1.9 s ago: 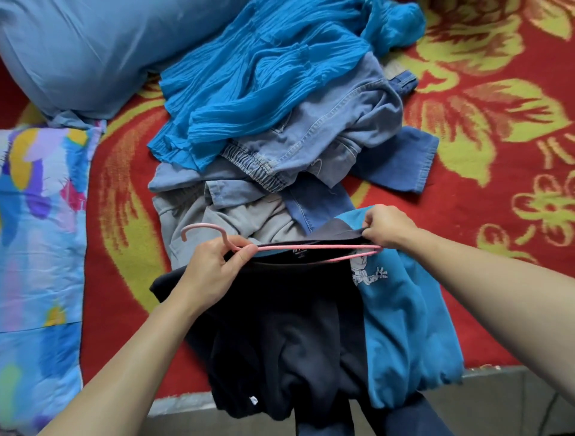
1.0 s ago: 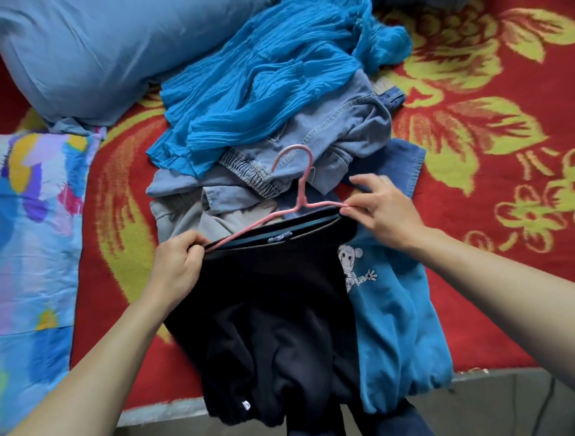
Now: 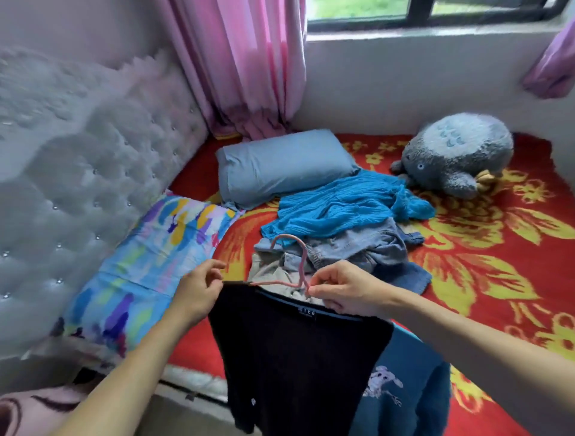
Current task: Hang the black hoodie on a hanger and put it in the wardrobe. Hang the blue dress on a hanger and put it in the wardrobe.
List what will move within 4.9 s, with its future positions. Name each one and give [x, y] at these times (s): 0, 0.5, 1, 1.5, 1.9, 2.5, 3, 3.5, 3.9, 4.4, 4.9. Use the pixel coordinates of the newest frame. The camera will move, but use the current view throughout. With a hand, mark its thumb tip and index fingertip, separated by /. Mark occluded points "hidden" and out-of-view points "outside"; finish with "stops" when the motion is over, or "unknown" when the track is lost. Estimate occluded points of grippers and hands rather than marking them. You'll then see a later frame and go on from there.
black and teal hoodie: [323, 378] outside hidden hidden hidden hidden hidden hidden hidden hidden hidden
left hand: [217, 284]/[228, 271] outside unknown
right hand: [307, 292]/[312, 302] outside unknown

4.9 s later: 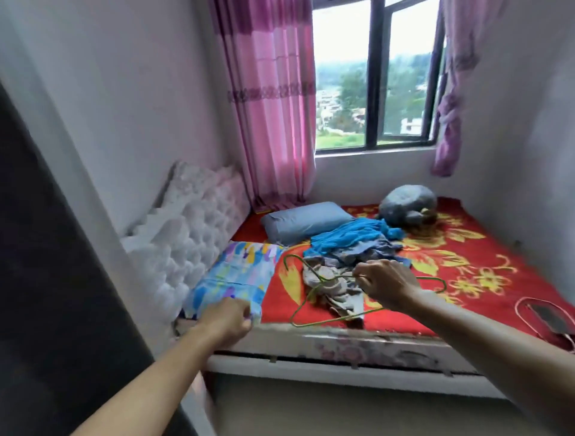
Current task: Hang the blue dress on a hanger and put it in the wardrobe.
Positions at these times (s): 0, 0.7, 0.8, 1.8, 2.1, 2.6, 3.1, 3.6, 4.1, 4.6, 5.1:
green hanger: [346, 295] [453, 267] [448, 256] [418, 266] [414, 272] stops
blue dress: [352, 236] [352, 236] [352, 236] [352, 236] [352, 236] [354, 240] [356, 256] [362, 280] [364, 283] [361, 286] [360, 281]
left hand: [252, 317]/[248, 317] [380, 279]/[378, 281] [379, 270]/[376, 272] [363, 257]/[361, 259] [360, 248]/[358, 244] [347, 256]/[349, 255] [350, 268]/[349, 266] [365, 260]/[365, 259] [373, 253]/[370, 257] [372, 275]/[375, 274] [393, 265]/[389, 272]
right hand: [355, 277]/[353, 275] [477, 255]/[474, 255] [470, 247]/[467, 247] [424, 264]/[428, 264] [407, 264]/[407, 262] [375, 250]/[376, 252] [379, 264]/[380, 266] [396, 286]/[398, 288] [396, 273]/[397, 271] [418, 271]/[429, 269] [404, 286]/[406, 289]

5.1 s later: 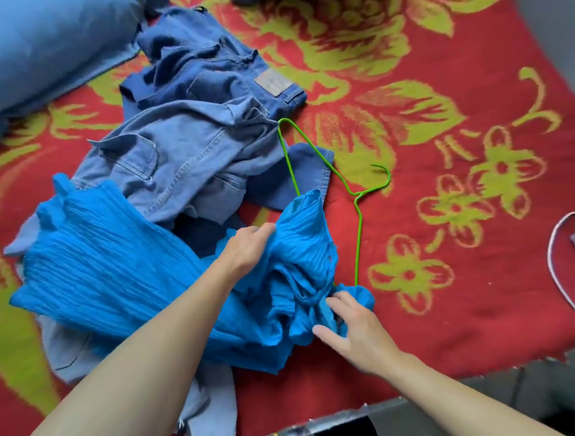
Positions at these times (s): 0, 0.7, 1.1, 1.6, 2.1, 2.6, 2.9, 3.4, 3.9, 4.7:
green hanger: [341, 202] [341, 202] [341, 202] [341, 202] [341, 202] [341, 202] [339, 202] [331, 175] [260, 164] [239, 203]
blue dress: [198, 279] [132, 425] hidden hidden hidden outside [215, 369] [187, 339] [179, 340] [169, 388]
left hand: [276, 229]/[270, 250] [159, 284]/[172, 275] unknown
right hand: [316, 327]/[321, 311] [313, 237]/[310, 248] unknown

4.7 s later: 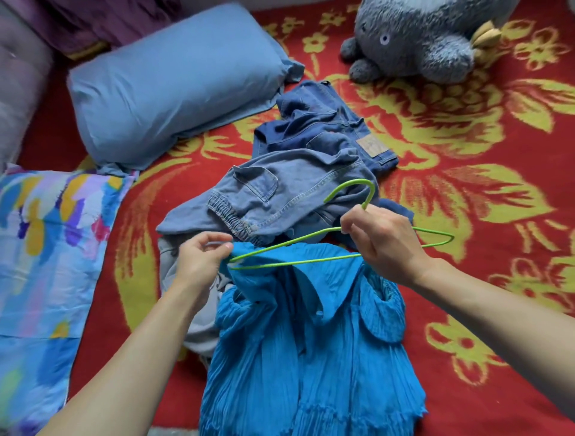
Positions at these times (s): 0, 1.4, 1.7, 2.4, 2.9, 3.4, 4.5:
green hanger: [346, 241] [260, 254] [245, 274] [251, 275] [222, 209] hidden hidden
blue dress: [310, 346] [305, 359] [302, 358] [306, 363] [298, 375] hidden hidden
left hand: [231, 248]/[232, 241] [232, 238]/[240, 260] [221, 262]/[222, 285] [228, 252]/[213, 288] [65, 256]/[49, 250] unknown
right hand: [356, 223]/[349, 226] [299, 314]/[332, 298] [360, 266]/[361, 266] [327, 259]/[339, 275] [268, 209]/[324, 241] unknown

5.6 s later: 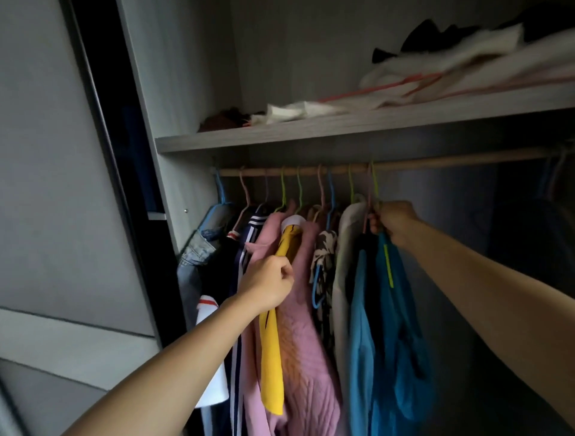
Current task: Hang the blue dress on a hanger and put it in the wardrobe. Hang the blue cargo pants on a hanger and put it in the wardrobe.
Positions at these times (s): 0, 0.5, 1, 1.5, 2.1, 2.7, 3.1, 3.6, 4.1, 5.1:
blue dress: [400, 342] [377, 333] [377, 333] [377, 333] [377, 333] hidden hidden hidden hidden hidden
blue hanger: [546, 207] [546, 207] [523, 219] [506, 220] outside hidden hidden hidden hidden hidden
left hand: [289, 276]/[294, 277] [381, 244]/[387, 243] [438, 237]/[439, 239] [416, 257]/[416, 260] outside unknown
right hand: [380, 211]/[371, 214] [527, 231]/[553, 212] [550, 214]/[572, 227] [563, 201]/outside outside unknown

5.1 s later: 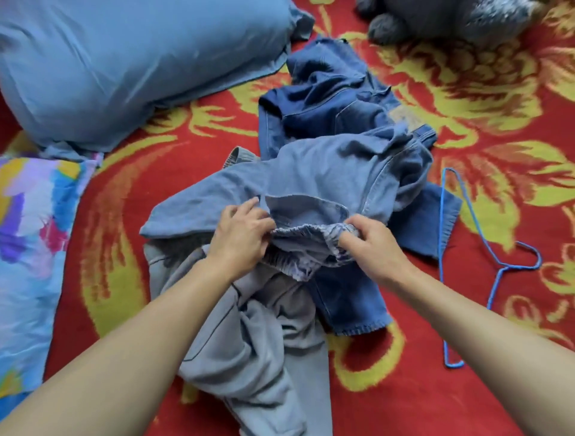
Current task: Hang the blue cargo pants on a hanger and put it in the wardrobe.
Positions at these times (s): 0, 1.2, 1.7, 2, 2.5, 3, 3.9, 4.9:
blue hanger: [473, 268] [473, 268] [473, 268] [473, 268] [473, 268] [473, 268] [485, 195] [359, 217]
blue cargo pants: [314, 198] hidden hidden hidden hidden [387, 427] [359, 350] [355, 354]

